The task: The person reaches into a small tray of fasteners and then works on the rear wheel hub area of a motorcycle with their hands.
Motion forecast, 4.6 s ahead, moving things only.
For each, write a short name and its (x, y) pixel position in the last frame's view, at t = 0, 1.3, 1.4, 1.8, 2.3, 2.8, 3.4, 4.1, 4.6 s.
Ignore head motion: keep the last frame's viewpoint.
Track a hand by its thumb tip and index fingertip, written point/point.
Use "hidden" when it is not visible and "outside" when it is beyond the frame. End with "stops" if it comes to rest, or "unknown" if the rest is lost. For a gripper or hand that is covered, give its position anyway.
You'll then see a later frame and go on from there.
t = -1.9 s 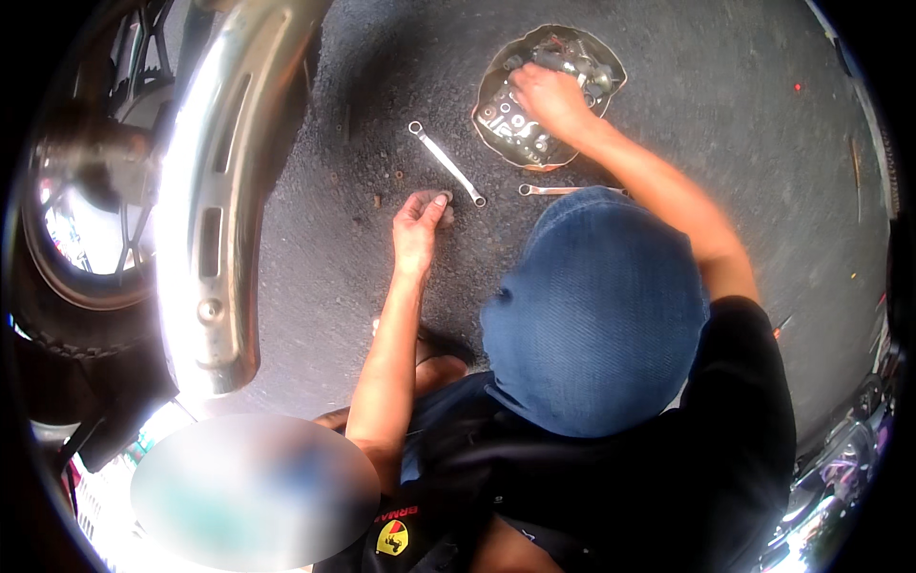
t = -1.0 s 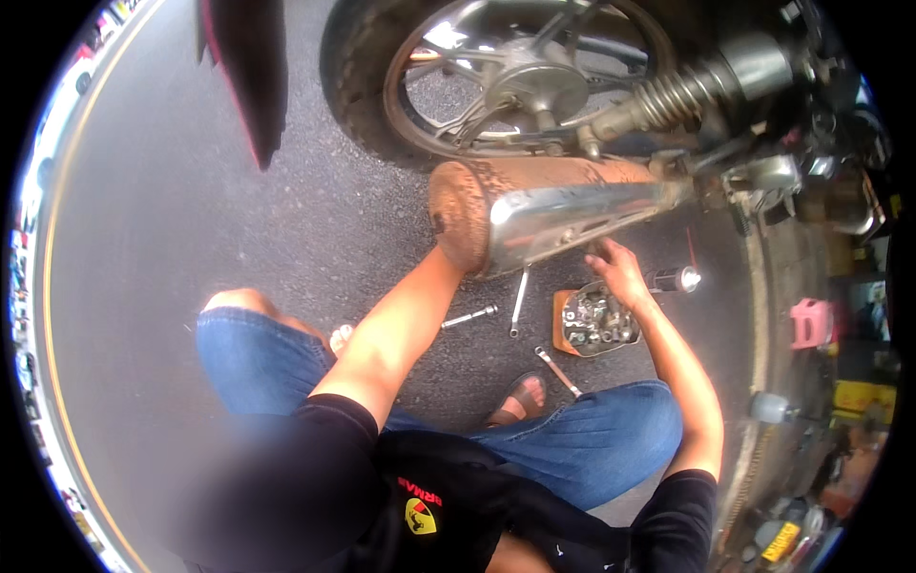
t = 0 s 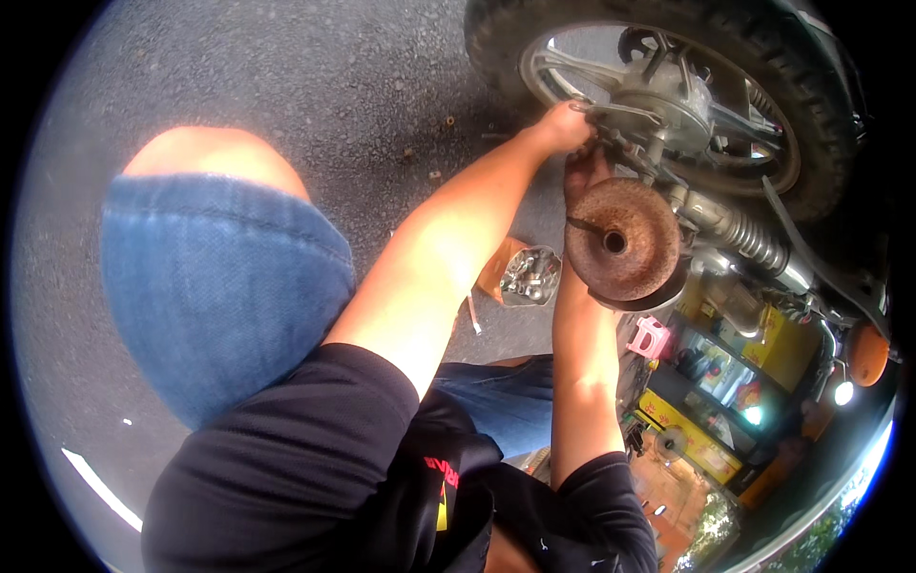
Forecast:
right hand: (599, 147)/(600, 139) (602, 135)/(595, 121) (603, 137)/(596, 123) (577, 146)/(569, 133) (566, 137)/(558, 131) (605, 148)/(600, 136) (602, 145)/(595, 132) (600, 131)/(595, 120) (605, 132)/(599, 121)

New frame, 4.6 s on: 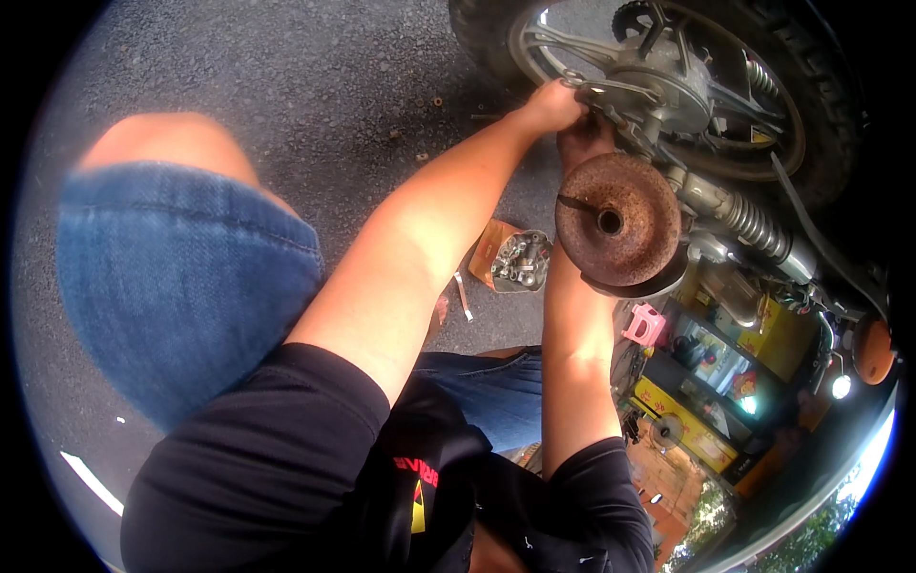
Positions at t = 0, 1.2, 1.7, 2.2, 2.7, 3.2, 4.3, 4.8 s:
left hand: (585, 111)/(586, 97) (597, 106)/(602, 95) (584, 108)/(586, 100) (633, 119)/(639, 105) (584, 113)/(587, 108) (590, 113)/(597, 108) stops
right hand: (601, 113)/(595, 101) (612, 113)/(607, 101) (578, 125)/(579, 112) (526, 166)/(526, 158) (602, 132)/(590, 124) (614, 136)/(607, 126) stops

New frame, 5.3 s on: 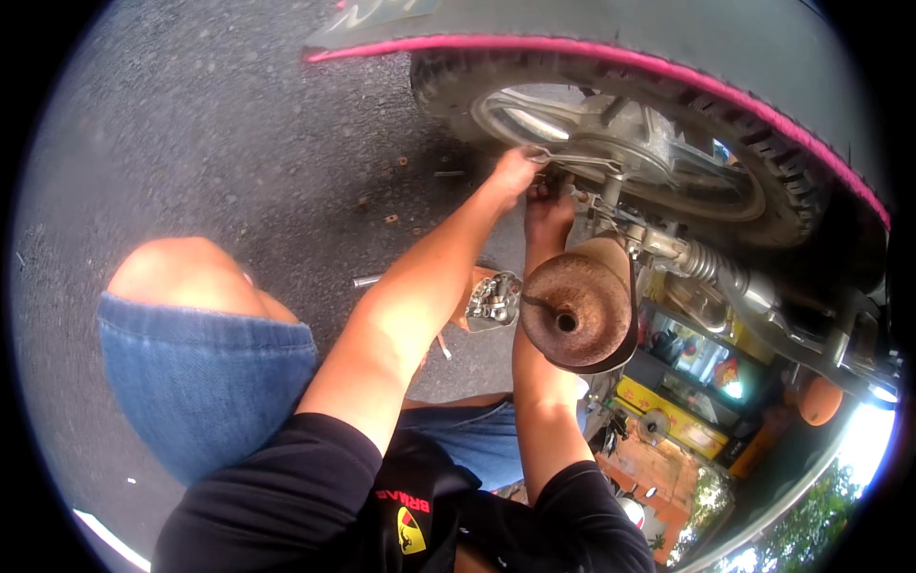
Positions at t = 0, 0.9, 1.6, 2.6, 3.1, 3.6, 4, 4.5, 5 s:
dark metal brake stay bar: hidden (558, 178) (534, 179) (543, 181) (538, 182) (539, 176) (554, 183) (565, 185) hidden
left hand: (546, 159)/(550, 150) (541, 131)/(549, 134) (488, 159)/(499, 163) (492, 169)/(504, 175) (489, 173)/(498, 181) (494, 160)/(498, 162) (529, 127)/(533, 131) (527, 139)/(532, 144) (527, 121)/(540, 128)
right hand: (566, 181)/(560, 171) (539, 188)/(537, 179) (512, 181)/(518, 174) (503, 186)/(518, 173) (496, 189)/(509, 173) (520, 190)/(530, 182) (551, 219)/(565, 202) (580, 183)/(581, 193) (551, 178)/(558, 178)

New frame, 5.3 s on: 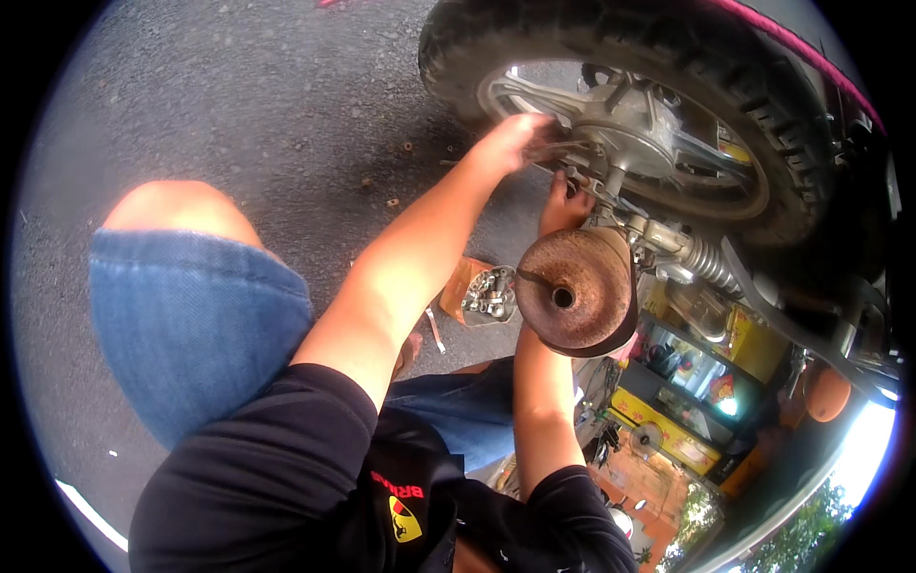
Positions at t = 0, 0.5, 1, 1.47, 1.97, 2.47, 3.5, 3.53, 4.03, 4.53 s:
left hand: (545, 115)/(556, 121) (535, 114)/(544, 117) (554, 124)/(558, 119) (557, 130)/(561, 126) (556, 136)/(562, 128) (562, 159)/(568, 140) stops
right hand: (560, 174)/(573, 179) (568, 172)/(581, 172) (558, 174)/(573, 165) (556, 162)/(565, 157) (554, 152)/(568, 151) (564, 173)/(564, 164) (571, 173)/(565, 157) (571, 173)/(564, 156) stops

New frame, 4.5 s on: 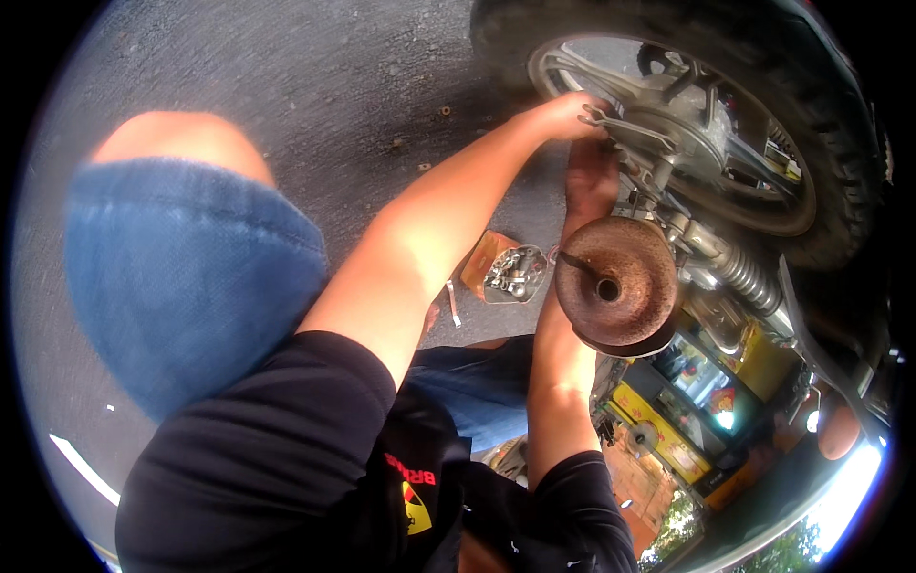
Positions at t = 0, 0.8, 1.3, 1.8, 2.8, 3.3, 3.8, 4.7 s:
left hand: (599, 136)/(608, 120) (606, 132)/(607, 138) (595, 121)/(596, 130) (605, 131)/(604, 140) (591, 141)/(597, 129) stops
right hand: (612, 155)/(603, 132) (610, 155)/(605, 141) (588, 152)/(591, 142) (609, 160)/(603, 150) (596, 155)/(596, 153) (596, 156)/(593, 153) (598, 156)/(594, 153) (605, 158)/(597, 151)

